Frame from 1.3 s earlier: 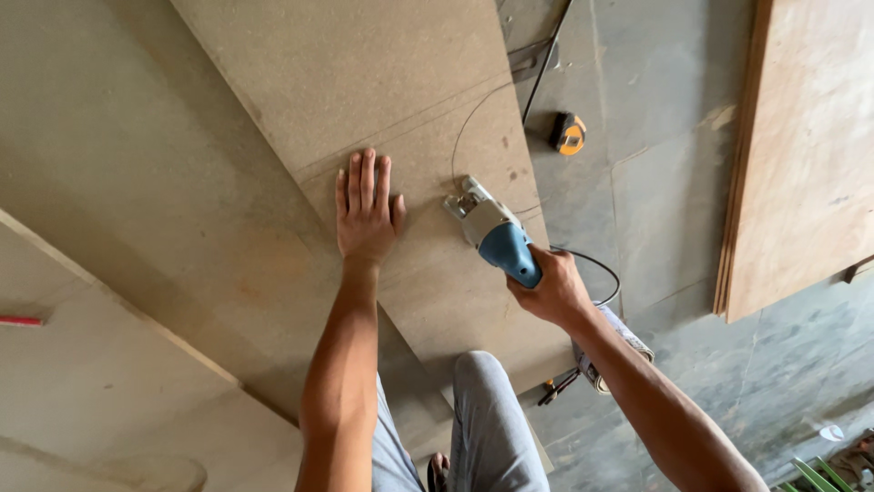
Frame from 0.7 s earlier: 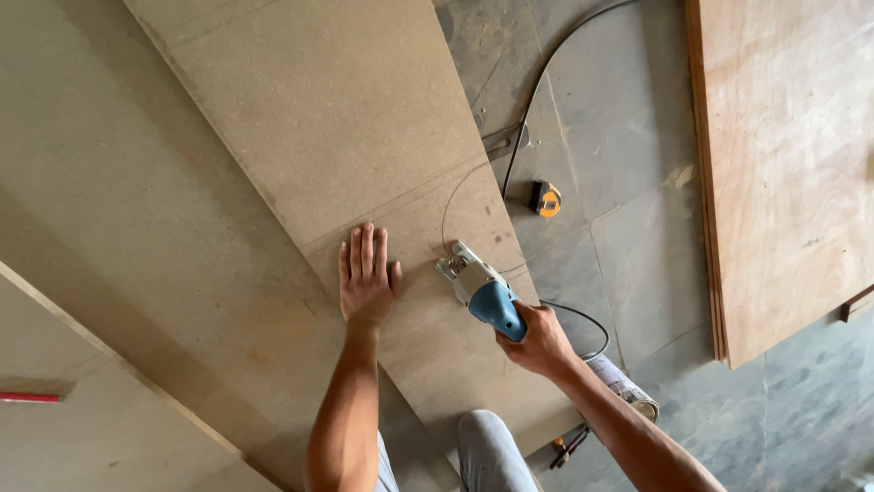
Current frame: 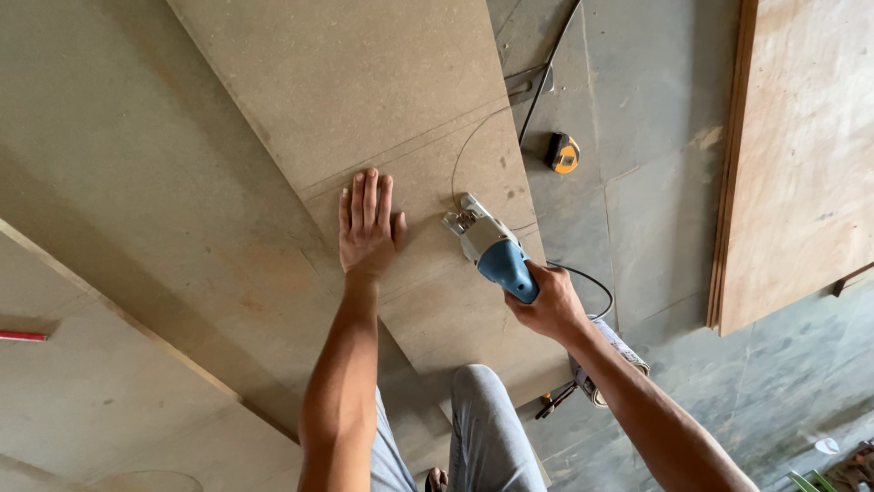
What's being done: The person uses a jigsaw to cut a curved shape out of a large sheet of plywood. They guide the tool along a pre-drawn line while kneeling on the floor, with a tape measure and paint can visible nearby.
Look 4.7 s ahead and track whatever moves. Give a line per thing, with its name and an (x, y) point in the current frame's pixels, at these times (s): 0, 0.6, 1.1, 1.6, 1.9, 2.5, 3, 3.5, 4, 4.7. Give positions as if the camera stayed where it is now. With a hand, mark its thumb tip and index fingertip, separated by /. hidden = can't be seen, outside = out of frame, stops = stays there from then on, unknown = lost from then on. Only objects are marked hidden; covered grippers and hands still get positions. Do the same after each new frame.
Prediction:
right hand: (510, 290)/(513, 279) (507, 288)/(510, 277) (505, 288)/(510, 278) (504, 287)/(508, 276) (502, 285)/(507, 278) (499, 287)/(507, 278) (503, 285)/(507, 275) (498, 281)/(504, 275) stops

